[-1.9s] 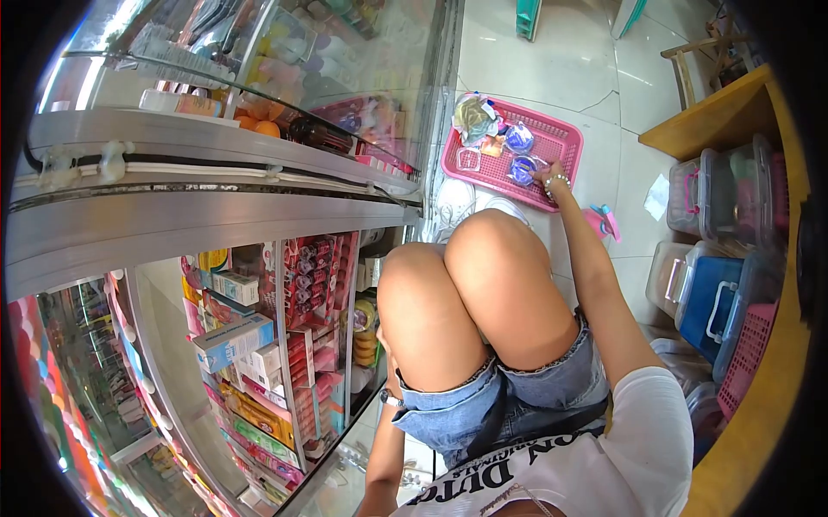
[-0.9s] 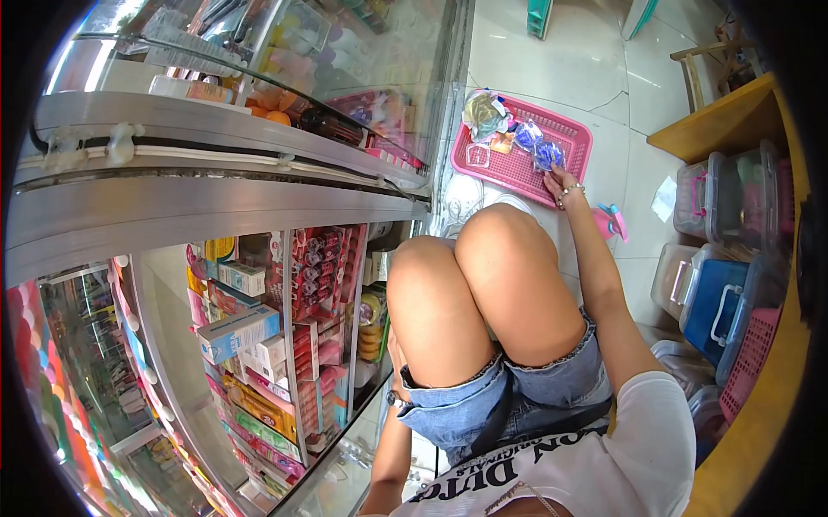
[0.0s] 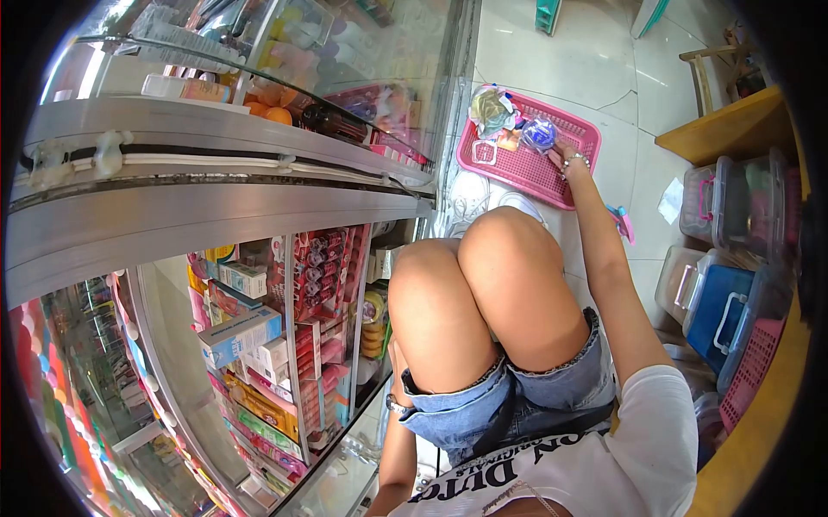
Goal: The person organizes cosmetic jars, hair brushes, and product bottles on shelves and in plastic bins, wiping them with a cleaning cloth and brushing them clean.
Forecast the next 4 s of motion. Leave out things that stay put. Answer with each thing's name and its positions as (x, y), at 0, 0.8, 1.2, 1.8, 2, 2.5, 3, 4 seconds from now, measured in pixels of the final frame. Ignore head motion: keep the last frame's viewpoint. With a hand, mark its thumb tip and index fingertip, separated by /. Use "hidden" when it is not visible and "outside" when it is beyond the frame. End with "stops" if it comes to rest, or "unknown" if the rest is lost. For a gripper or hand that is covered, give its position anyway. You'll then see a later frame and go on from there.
purple round compact in clear wrapper: (541, 134) (541, 133) (537, 132) (536, 140) (546, 143) (594, 139) (405, 450) (370, 345)
left hand: (436, 344)/(428, 331) (422, 355)/(414, 335) (423, 351)/(419, 335) (436, 350)/(433, 331) (442, 347)/(438, 330) (429, 345)/(424, 337) (416, 458)/(385, 422) (366, 352)/(369, 351)
right hand: (553, 138)/(554, 137) (534, 136)/(553, 137) (531, 134)/(551, 135) (531, 143)/(554, 136) (542, 145)/(564, 141) (609, 158)/(610, 132) (417, 480)/(380, 417) (435, 462)/(429, 445)

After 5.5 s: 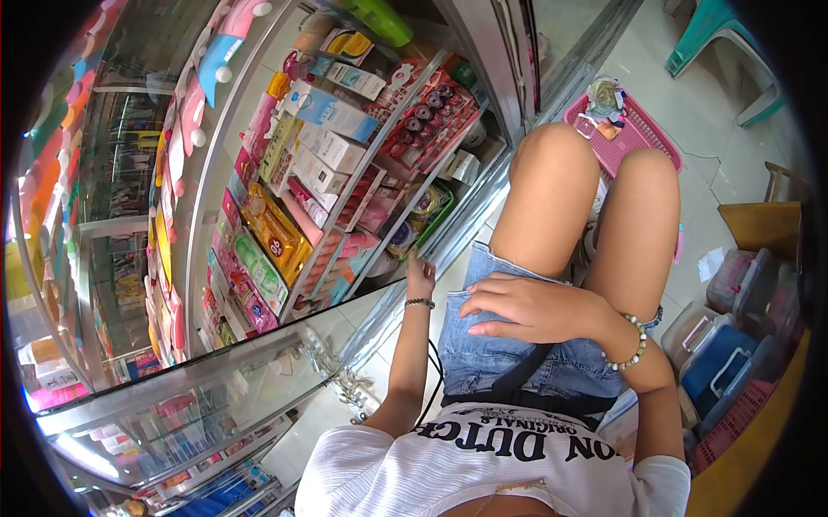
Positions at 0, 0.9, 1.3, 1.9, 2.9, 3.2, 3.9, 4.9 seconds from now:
round multicolored ruffled cleaning cloth: (604, 100) (604, 100) (604, 100) (621, 92) (681, 67) (679, 80) (671, 80) (666, 74)
pink spray bottle: (679, 242) (679, 242) (679, 242) (679, 242) (667, 247) (665, 247) (658, 260) hidden
left hand: (412, 250)/(416, 248) (521, 204)/(521, 202) (503, 209)/(496, 201) (501, 141)/(489, 134) (656, 28)/(696, 26) (654, 24)/(692, 14) (632, 18)/(666, 9) (619, 15)/outside
right hand: (478, 336)/(469, 316) (505, 336)/(498, 315) (604, 83)/(592, 85) (619, 108)/(619, 94) (671, 254)/(683, 234) (662, 248)/(676, 240) (654, 252)/(672, 258) unknown

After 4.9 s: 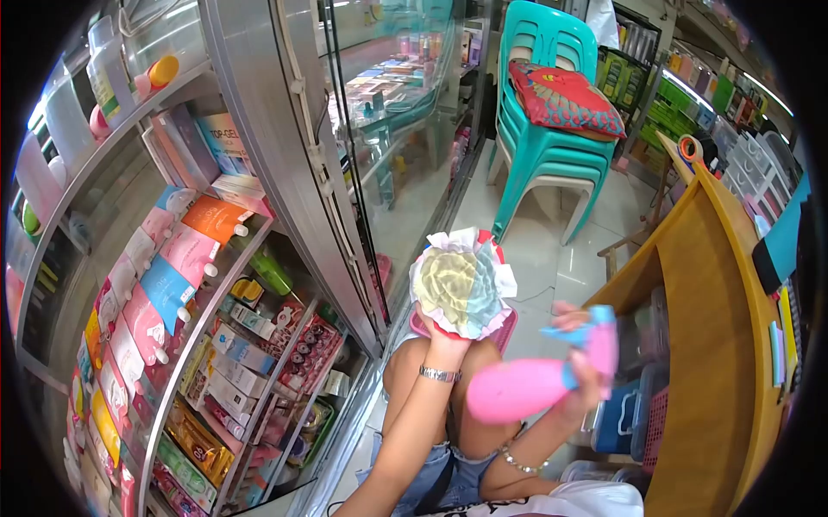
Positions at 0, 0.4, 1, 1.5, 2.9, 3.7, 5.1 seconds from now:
round multicolored ruffled cleaning cloth: (462, 284) (454, 279) (452, 282) (452, 282) (435, 280) (436, 281) (442, 282)
pink spray bottle: (537, 381) (520, 373) (520, 387) (514, 389) (521, 393) (527, 384) (518, 382)
left hand: (422, 268)/(451, 241) (415, 272)/(438, 246) (421, 263)/(446, 240) (419, 265)/(446, 246) (397, 266)/(432, 237) (399, 262)/(433, 237) (405, 266)/(439, 242)
right hand: (578, 362)/(575, 319) (525, 343)/(517, 325) (523, 363)/(518, 342) (514, 373)/(504, 356) (517, 375)/(512, 361) (523, 362)/(519, 348) (513, 359)/(510, 347)

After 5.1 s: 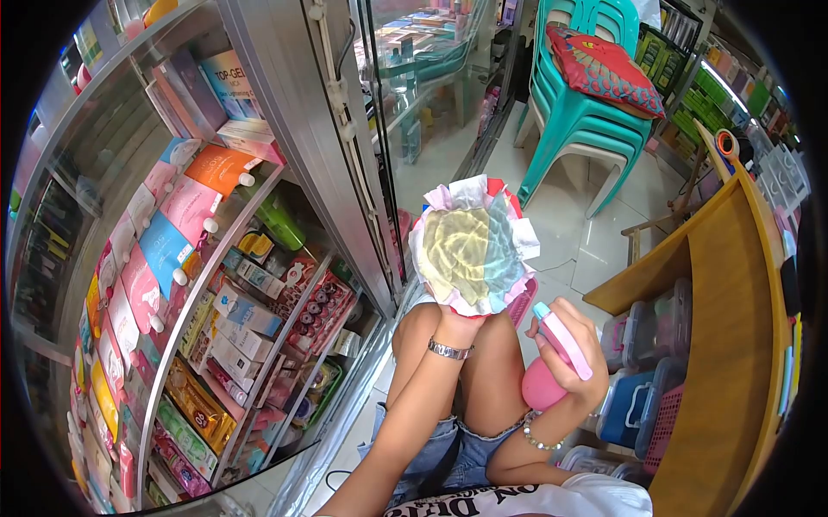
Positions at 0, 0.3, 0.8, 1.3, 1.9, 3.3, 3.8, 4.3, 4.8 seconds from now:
left hand: (432, 225)/(471, 201) (437, 225)/(477, 203) (437, 224)/(478, 202) (435, 224)/(477, 202) (436, 223)/(477, 201) (433, 230)/(469, 202) (448, 234)/(477, 210) (446, 238)/(475, 214) (444, 227)/(482, 205)
right hand: (545, 342)/(543, 328) (546, 342)/(544, 330) (545, 344)/(541, 330) (542, 346)/(538, 332) (550, 339)/(549, 327) (559, 330)/(567, 317) (558, 331)/(565, 316) (554, 338)/(558, 320) (549, 352)/(546, 339)

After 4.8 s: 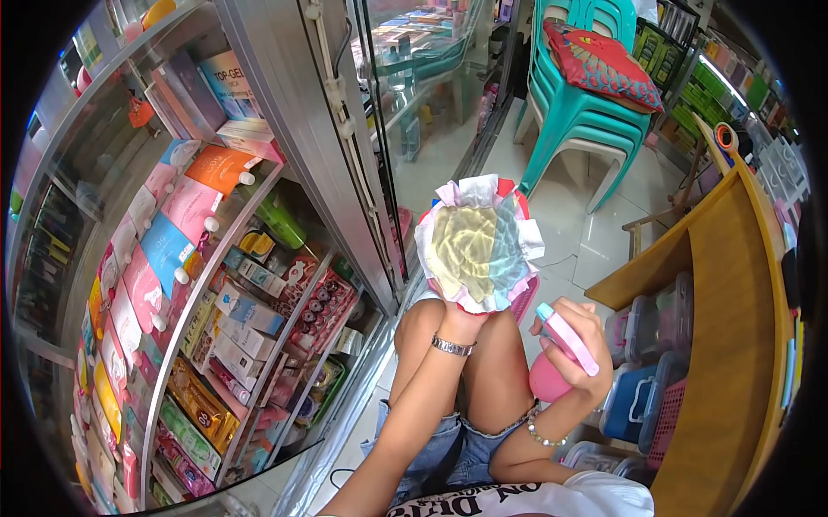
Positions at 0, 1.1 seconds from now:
right hand: (550, 345)/(547, 332) (568, 338)/(571, 321)

